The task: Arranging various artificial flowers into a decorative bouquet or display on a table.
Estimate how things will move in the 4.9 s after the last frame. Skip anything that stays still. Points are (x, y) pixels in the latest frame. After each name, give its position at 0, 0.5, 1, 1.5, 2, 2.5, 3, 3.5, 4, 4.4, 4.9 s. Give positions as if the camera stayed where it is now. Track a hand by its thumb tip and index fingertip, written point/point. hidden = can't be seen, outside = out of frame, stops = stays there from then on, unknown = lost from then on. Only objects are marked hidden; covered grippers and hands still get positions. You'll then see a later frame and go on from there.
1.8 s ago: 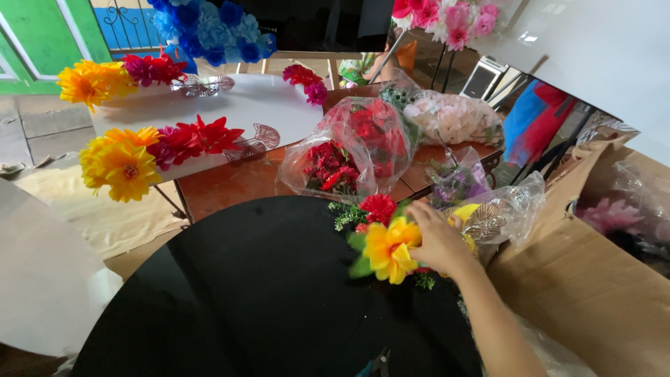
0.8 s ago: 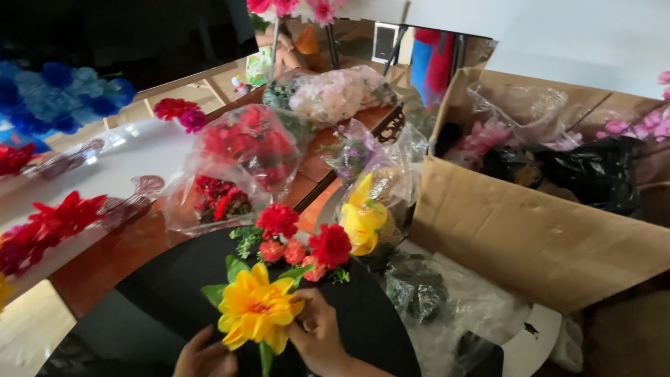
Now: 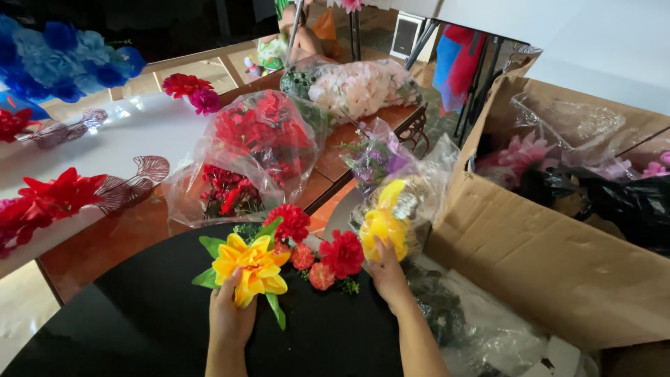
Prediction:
yellow dahlia with green leaves: (249, 268) (246, 271) (244, 270) (252, 276) (278, 298) (290, 311) (283, 302) (281, 305) (284, 308) (288, 314) (297, 295)
yellow calla lily bunch: (383, 226) (394, 233) (374, 231) (378, 231) (373, 240) stops
left hand: (240, 271)/(247, 266) (233, 272)/(245, 265) (235, 277)/(238, 272) (246, 277)/(253, 267) (274, 298)/(271, 287) (285, 310)/(283, 299) (281, 303)/(277, 292) (281, 300)/(280, 291) (282, 304)/(282, 292) (280, 312)/(281, 298) (267, 296)/(270, 265)
right hand: (369, 257)/(374, 236) (417, 263)/(416, 244) (390, 258)/(391, 229) (357, 264)/(354, 250) (296, 318)/(314, 277) (303, 306)/(324, 260) (298, 304)/(308, 286) (296, 309)/(298, 297) (291, 322)/(298, 308) (305, 302)/(312, 296) (322, 296)/(317, 294)

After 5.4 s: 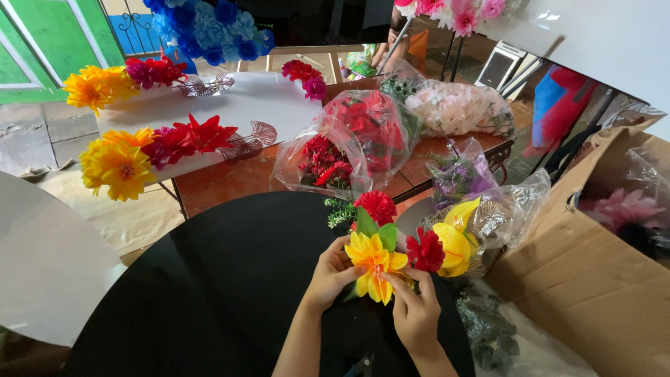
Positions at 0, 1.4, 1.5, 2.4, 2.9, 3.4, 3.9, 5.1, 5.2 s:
left hand: (368, 268)/(364, 242) (375, 276)/(372, 253) (373, 275)/(369, 253) (371, 272)/(366, 252) (377, 278)/(368, 248) stops
right hand: (399, 282)/(386, 273) (386, 276)/(389, 262) (393, 273)/(390, 259) (390, 277)/(388, 272) (380, 282)/(385, 270) (389, 280)/(386, 267) (390, 277)/(387, 272) (382, 283)/(388, 267) (382, 284)/(388, 266)

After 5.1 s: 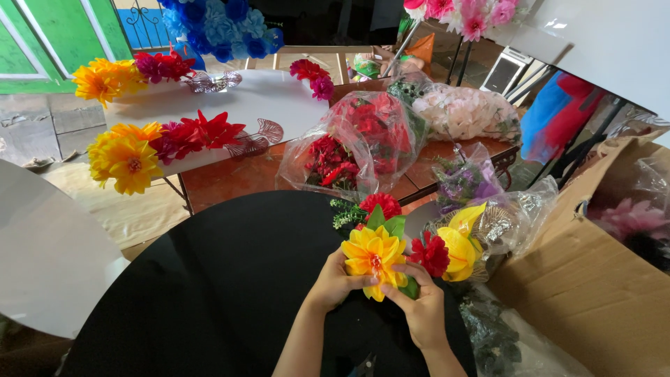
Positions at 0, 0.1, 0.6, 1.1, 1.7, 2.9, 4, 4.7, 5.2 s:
yellow dahlia with green leaves: (375, 261) (375, 261) (370, 264) (368, 258) (390, 197) (341, 221) (401, 216) (418, 224) (411, 240)
left hand: (378, 280)/(371, 253) (376, 280)/(369, 251) (358, 255)/(364, 251) (370, 268)/(368, 255) (389, 200)/(389, 194) (340, 222)/(337, 211) (395, 216)/(400, 213) (416, 220)/(414, 221) (400, 249)/(409, 239)
right hand: (385, 284)/(392, 268) (386, 285)/(392, 268) (384, 288)/(389, 270) (415, 277)/(411, 260) (432, 256)/(445, 241) (425, 239)/(428, 242) (471, 253)/(450, 253) (450, 249)/(448, 246) (431, 260)/(435, 253)

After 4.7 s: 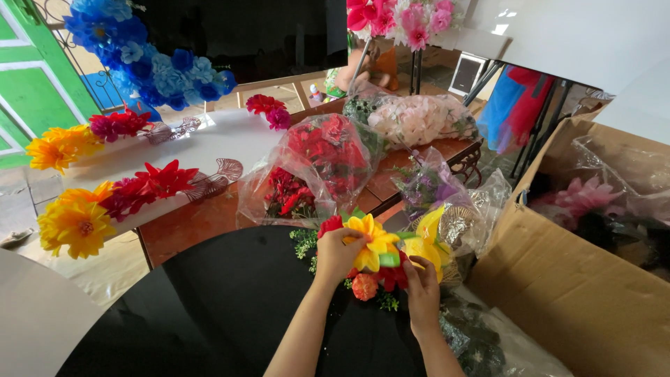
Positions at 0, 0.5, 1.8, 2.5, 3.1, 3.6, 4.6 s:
yellow dahlia with green leaves: (370, 242) (365, 260) (354, 273) (345, 280) (268, 264) (279, 261) (273, 259)
clear bag of dark green foliage: (469, 337) (469, 337) (469, 337) (469, 337) (469, 337) (479, 339) (534, 326)
left hand: (367, 239)/(366, 239) (356, 271)/(362, 260) (317, 266)/(328, 256) (311, 277)/(310, 267) (292, 273)/(287, 275) (300, 271)/(295, 269) (290, 271)/(287, 276)
right hand: (408, 262)/(408, 258) (381, 279)/(384, 271) (368, 292)/(365, 274) (364, 300)/(361, 281) (477, 282)/(469, 296) (513, 372)/(500, 330) (524, 328)/(523, 312)

